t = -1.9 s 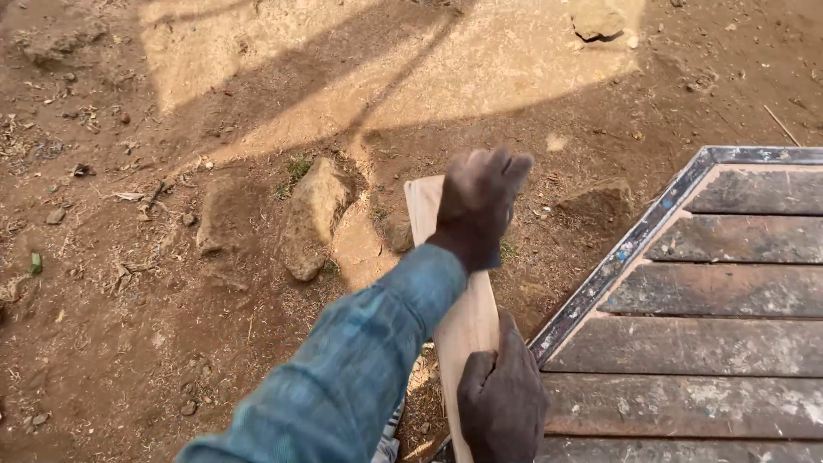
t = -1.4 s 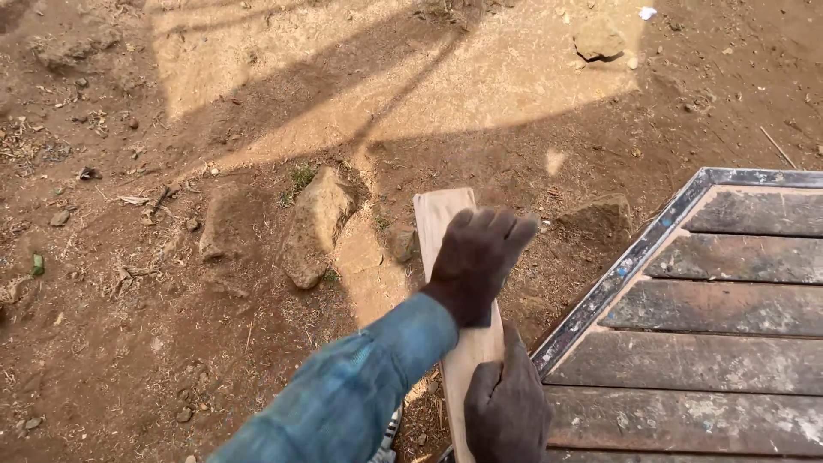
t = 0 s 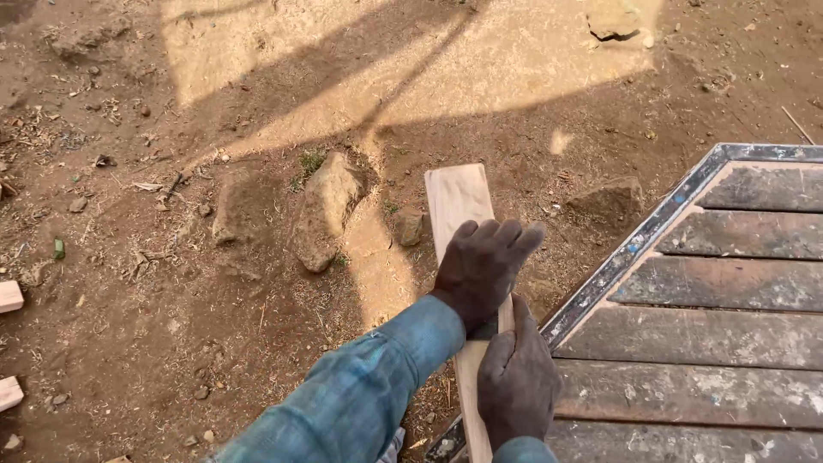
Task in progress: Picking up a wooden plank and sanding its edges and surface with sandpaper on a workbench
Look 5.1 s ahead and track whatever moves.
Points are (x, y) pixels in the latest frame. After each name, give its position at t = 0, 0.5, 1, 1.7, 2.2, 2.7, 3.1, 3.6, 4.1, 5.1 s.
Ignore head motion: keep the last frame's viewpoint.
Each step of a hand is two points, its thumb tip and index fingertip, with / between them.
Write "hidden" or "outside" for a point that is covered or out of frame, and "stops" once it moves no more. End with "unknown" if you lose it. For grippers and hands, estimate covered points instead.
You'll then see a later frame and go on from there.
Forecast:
pale wooden plank: (481, 334) (479, 351) (472, 347) (475, 350) (477, 349) (482, 335) (484, 335) (483, 347) (482, 333) (484, 321)
dark sandpaper piece: (484, 327) (491, 333) (484, 337) (485, 328) (481, 336) (477, 335) (474, 334) (470, 333) (457, 273) (464, 248)
left hand: (519, 261)/(534, 240) (528, 251)/(542, 231) (524, 249)/(537, 230) (517, 251)/(528, 229) (519, 246)/(501, 255) (493, 259)/(488, 249) (480, 244)/(474, 234) (450, 240)/(453, 222) (440, 178)/(448, 159) (464, 160)/(470, 138)
right hand: (505, 337)/(519, 300) (506, 338)/(518, 299) (512, 332)/(516, 298) (513, 331)/(515, 296) (531, 302)/(515, 322) (512, 302)/(506, 330) (521, 302)/(508, 331) (527, 303)/(514, 330) (523, 303)/(511, 328) (518, 300)/(510, 318)

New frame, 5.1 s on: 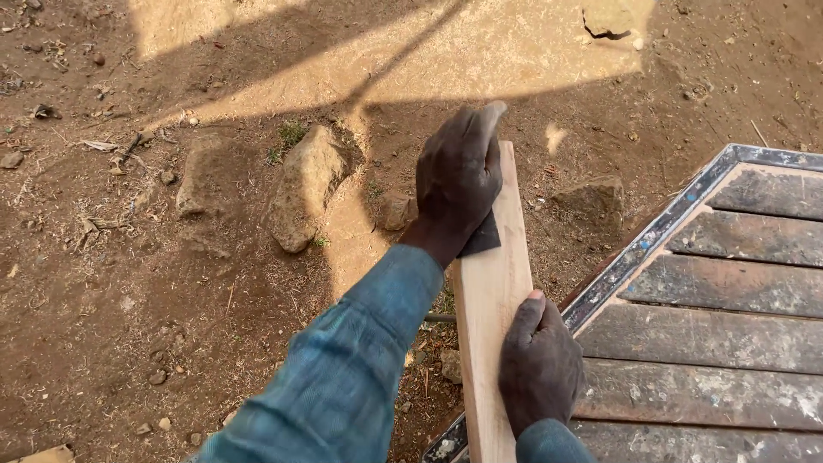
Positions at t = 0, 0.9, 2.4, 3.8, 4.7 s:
pale wooden plank: (494, 315) (491, 313) (490, 328) (496, 328) (488, 333)
dark sandpaper piece: (481, 234) (488, 260) (481, 279) (485, 371) (493, 293)
left hand: (488, 134)/(501, 108) (519, 159)/(539, 140) (513, 177)/(529, 151) (501, 255)/(511, 230) (520, 205)/(538, 180)
right hand: (537, 294)/(520, 313) (533, 297)/(520, 314) (537, 298)/(519, 319) (543, 302)/(517, 330) (541, 304)/(518, 339)

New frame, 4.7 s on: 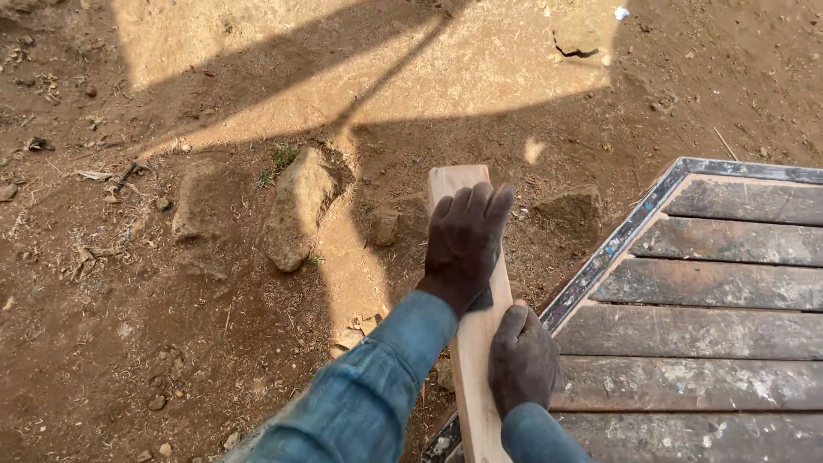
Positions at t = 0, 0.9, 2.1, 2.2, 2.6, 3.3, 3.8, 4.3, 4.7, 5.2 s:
pale wooden plank: (478, 334) (482, 334) (489, 349) (472, 329) (477, 364) (474, 340) (481, 332) (478, 341) (476, 338) (467, 344)
dark sandpaper piece: (480, 297) (497, 270) (498, 334) (486, 284) (487, 341) (489, 216) (500, 214) (503, 315) (514, 351) (520, 366)
left hand: (500, 220)/(513, 197) (518, 194)/(530, 176) (531, 260)/(552, 246) (526, 220)/(543, 200) (519, 260)/(540, 240) (526, 144)/(532, 135) (529, 154)/(532, 152) (565, 253)/(561, 250) (557, 279)/(558, 280) (569, 300)/(560, 303)
right hand: (523, 306)/(505, 338) (522, 399)/(530, 375) (524, 401)/(525, 385) (518, 401)/(522, 383) (516, 407)/(521, 385) (515, 408)/(521, 389) (516, 409)/(522, 387) (519, 405)/(525, 389) (523, 403)/(526, 387) (515, 413)/(517, 399)

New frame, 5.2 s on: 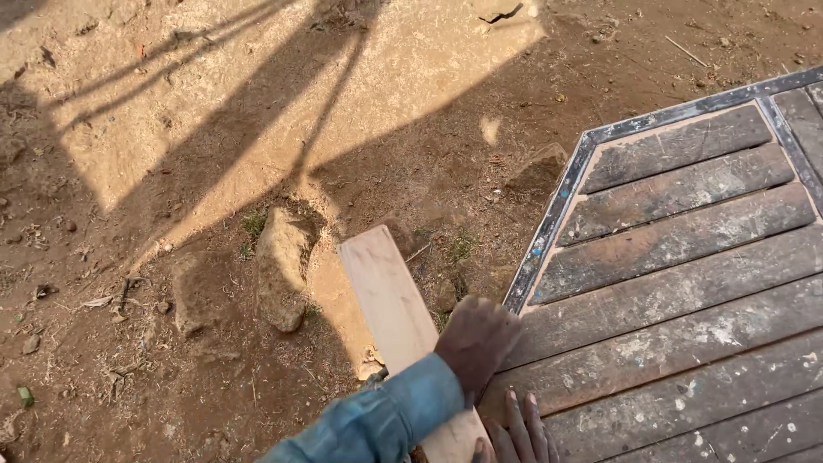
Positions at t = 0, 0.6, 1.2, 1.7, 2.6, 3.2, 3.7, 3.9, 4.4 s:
pale wooden plank: (427, 383) (426, 383) (426, 383) (428, 382) (435, 400) (431, 394) (439, 404) (445, 422) outside
dark sandpaper piece: (471, 396) (433, 364) (422, 360) (410, 306) (434, 354) outside outside outside outside
left hand: (501, 318)/(495, 322) (461, 285)/(474, 271) (447, 285)/(459, 269) (427, 242)/(433, 228) (451, 294)/(467, 270) (494, 388)/(504, 373) (472, 402)/(458, 372) (462, 398)/(434, 373) (454, 405)/(452, 389)
right hand: (482, 437)/(485, 420) (480, 436)/(487, 420) (477, 433)/(486, 419) (480, 435)/(485, 417) (478, 441)/(484, 416) (480, 445)/(487, 405) (473, 448)/(484, 405) (470, 445)/(482, 403) outside/(506, 455)

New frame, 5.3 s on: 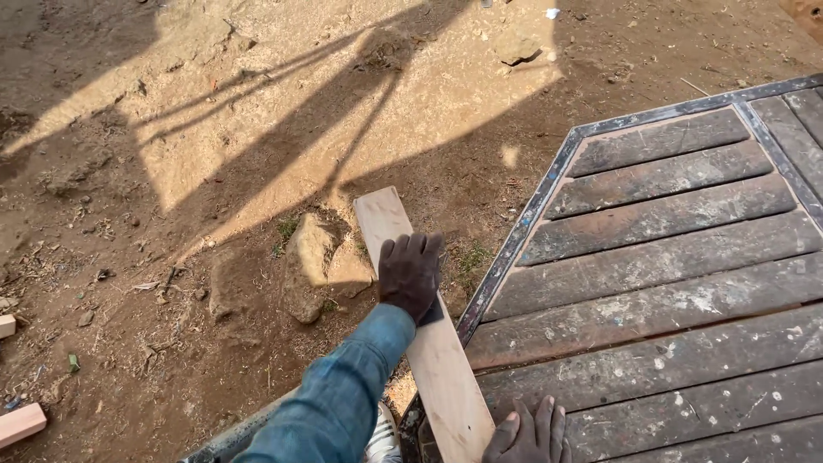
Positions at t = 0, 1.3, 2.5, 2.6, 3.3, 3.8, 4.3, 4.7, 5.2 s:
pale wooden plank: (437, 358) (431, 339) (429, 331) (426, 335) (433, 336) (438, 338) (433, 340) (428, 333) (429, 333)
dark sandpaper piece: (431, 310) (432, 274) (425, 256) (418, 238) (428, 281) (431, 292) (429, 294) (423, 219) (422, 229)
left hand: (436, 250)/(438, 234) (422, 221)/(421, 206) (421, 211)/(423, 195) (410, 184)/(410, 177) (422, 223)/(422, 211) (425, 238)/(425, 228) (432, 231)/(436, 217) (411, 167)/(413, 166) (408, 179)/(412, 172)
right hand: (513, 418)/(518, 402) (467, 391)/(479, 373) (475, 393)/(478, 380) (477, 392)/(479, 384) (474, 393)/(482, 375) stops

